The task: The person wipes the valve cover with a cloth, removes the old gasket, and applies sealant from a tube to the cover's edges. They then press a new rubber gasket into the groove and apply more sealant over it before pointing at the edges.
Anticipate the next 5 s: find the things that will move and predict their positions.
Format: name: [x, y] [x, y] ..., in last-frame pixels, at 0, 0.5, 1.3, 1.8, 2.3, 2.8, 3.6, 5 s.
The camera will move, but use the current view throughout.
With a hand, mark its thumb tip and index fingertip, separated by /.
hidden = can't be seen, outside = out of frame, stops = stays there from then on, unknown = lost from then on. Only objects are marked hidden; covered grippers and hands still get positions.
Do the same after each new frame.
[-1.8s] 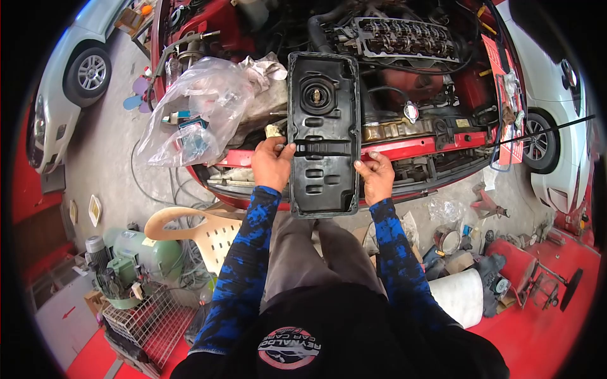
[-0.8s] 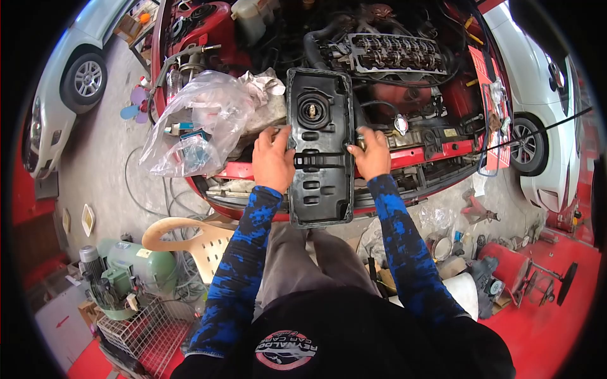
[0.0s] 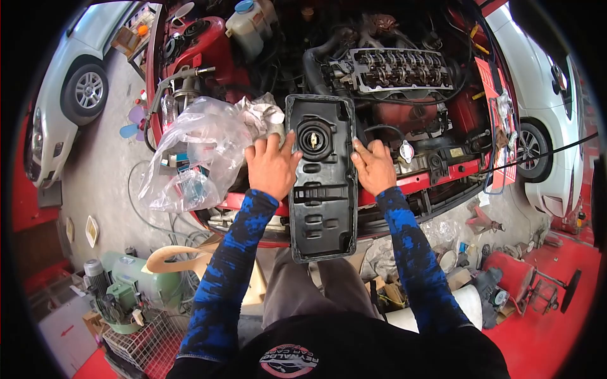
left hand: [298, 155]/[293, 134] [294, 110]/[296, 84] [287, 211]/[280, 187] [292, 236]/[281, 218] [292, 247]/[282, 231] [299, 258]/[283, 242] [299, 254]/[268, 232] [292, 95]/[289, 93]
right hand: [354, 156]/[355, 142] [372, 116]/[357, 104] [374, 170]/[352, 160] [376, 237]/[353, 228] [371, 234]/[353, 225] [353, 249]/[361, 231] [348, 243]/[369, 220] [304, 113]/[306, 95]

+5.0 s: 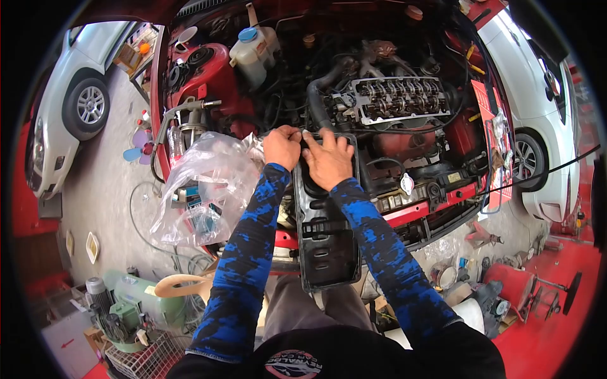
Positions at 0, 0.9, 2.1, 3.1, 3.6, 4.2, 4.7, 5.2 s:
black valve cover: [328, 214] [326, 208] [327, 213] [327, 213] [329, 210] [328, 213] [331, 215] [331, 227]
brown rag: [496, 159] [496, 159] [539, 171] [404, 269] [350, 126] [349, 102] [365, 211] [368, 225]
left hand: [298, 133]/[295, 131] [358, 152]/[351, 128] [449, 254]/[440, 233] [387, 253]/[411, 250] [316, 244]/[292, 228] [310, 240]/[294, 220] [295, 231]/[300, 218] [281, 246]/[289, 229]
right hand: [311, 153]/[312, 135] [441, 276]/[454, 261] [545, 176]/[544, 170] [402, 284]/[399, 268] [352, 129]/[346, 121] [351, 104]/[342, 98] [363, 208]/[360, 197] [368, 223]/[363, 212]

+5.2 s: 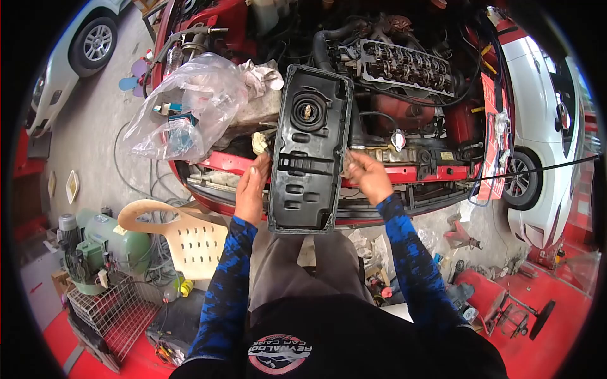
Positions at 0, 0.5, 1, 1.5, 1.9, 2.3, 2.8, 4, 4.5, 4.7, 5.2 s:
black valve cover: [310, 151] [299, 153] [289, 141] [287, 158] [285, 165] [289, 162] [296, 161] [312, 149] stops
brown rag: [351, 169] [332, 246] [265, 198] [292, 67] [271, 111] [291, 169] [313, 231] [356, 203] [383, 235] [428, 213] [459, 194]
silver sealant tube: [502, 144] [502, 144] [502, 144] [502, 144] [502, 144] [502, 144] [502, 144] [502, 144] [502, 144] [502, 144] [504, 158]
left hand: [253, 167]/[266, 156] [242, 208]/[265, 197] [229, 212]/[265, 200] [242, 232]/[274, 214] [238, 234]/[271, 215] [237, 236]/[269, 216] [238, 230]/[273, 215] [247, 211]/[260, 193] [393, 240]/[414, 234] [442, 264]/[451, 244] [455, 228]/[441, 205]
right hand: [351, 168]/[348, 157] [335, 237]/[329, 233] [260, 194]/[253, 183] [295, 76]/[288, 74] [282, 126]/[277, 122] [287, 274]/[279, 267] [321, 253]/[314, 245] [377, 214]/[355, 192] [398, 237]/[395, 225] [451, 215]/[446, 215] [505, 160]/[508, 162]

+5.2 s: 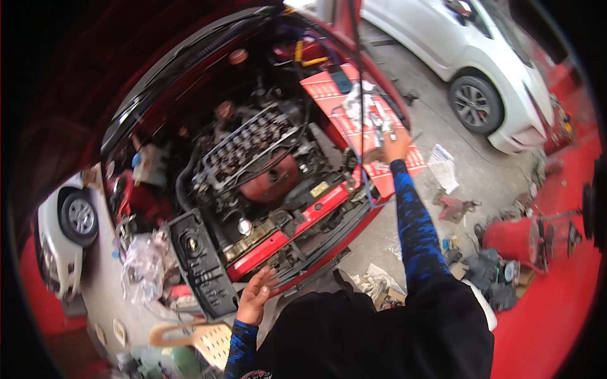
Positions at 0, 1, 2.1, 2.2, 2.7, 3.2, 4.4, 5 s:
brown rag: [326, 225] [381, 150] stops
silver sealant tube: [388, 129] [252, 262] [192, 298] [192, 296] [192, 288] [191, 305] [191, 312] [194, 316]
small white tube cap: hidden [246, 255] [183, 293] [184, 291] [181, 301] [200, 214] hidden hidden
left hand: [267, 287]/[268, 268] [256, 274]/[255, 251] [194, 306]/[193, 297] [193, 304]/[189, 294] [192, 299]/[183, 289] [195, 309]/[191, 303] [195, 315]/[192, 309] [198, 318]/[194, 312]
right hand: [384, 133]/[392, 130] [259, 278]/[257, 254] [201, 309]/[189, 293] [203, 312]/[191, 294] [195, 323]/[183, 300] [218, 230]/[198, 212] [220, 213]/[192, 213] [222, 225]/[197, 229]

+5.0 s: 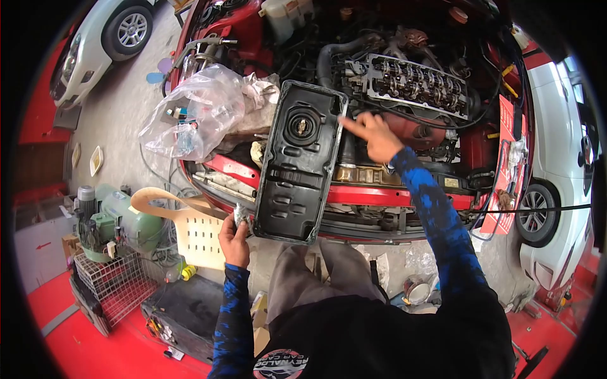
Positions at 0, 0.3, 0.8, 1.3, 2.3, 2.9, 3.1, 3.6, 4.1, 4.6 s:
silver sealant tube: [241, 217] [240, 222] [233, 217] [210, 209] [270, 225] [293, 222] [294, 238] [280, 249] [281, 249] [280, 256]
left hand: [244, 222]/[242, 211] [243, 228]/[240, 217] [234, 222]/[233, 210] [211, 215]/[212, 205] [271, 232]/[273, 220] [295, 232]/[294, 220] [295, 245]/[296, 233] [282, 253]/[283, 244] [282, 254]/[283, 245] [280, 259]/[282, 251]
right hand: [372, 141]/[341, 120] [370, 170]/[334, 163] [364, 187]/[331, 175] [347, 152]/[344, 150] [303, 257]/[290, 214] [315, 260]/[298, 227] [343, 229]/[343, 188] [349, 174]/[335, 147] [353, 203]/[336, 180] [363, 172]/[334, 150]

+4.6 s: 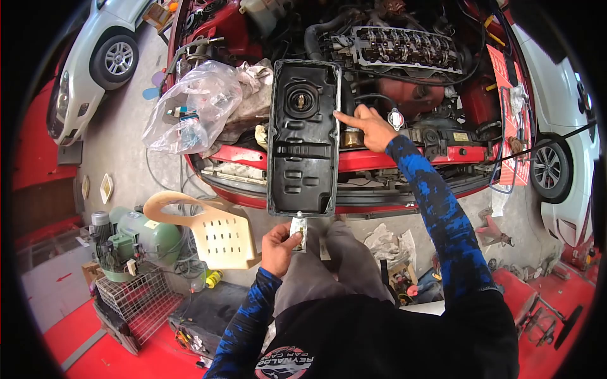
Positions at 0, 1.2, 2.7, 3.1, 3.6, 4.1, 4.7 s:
silver sealant tube: [299, 231] [300, 237] [303, 237] [304, 239] [299, 243] [304, 229] [306, 199]
left hand: [300, 234]/[300, 226] [302, 240]/[303, 230] [303, 241]/[305, 231] [304, 243]/[306, 235] [299, 247]/[301, 238] [304, 234]/[306, 225] [308, 206]/[304, 194]
right hand: [370, 133]/[336, 115] [364, 118]/[338, 92] [360, 151]/[333, 139] [367, 144]/[335, 136] [372, 131]/[340, 110] [365, 137]/[337, 116] [327, 242]/[317, 191]

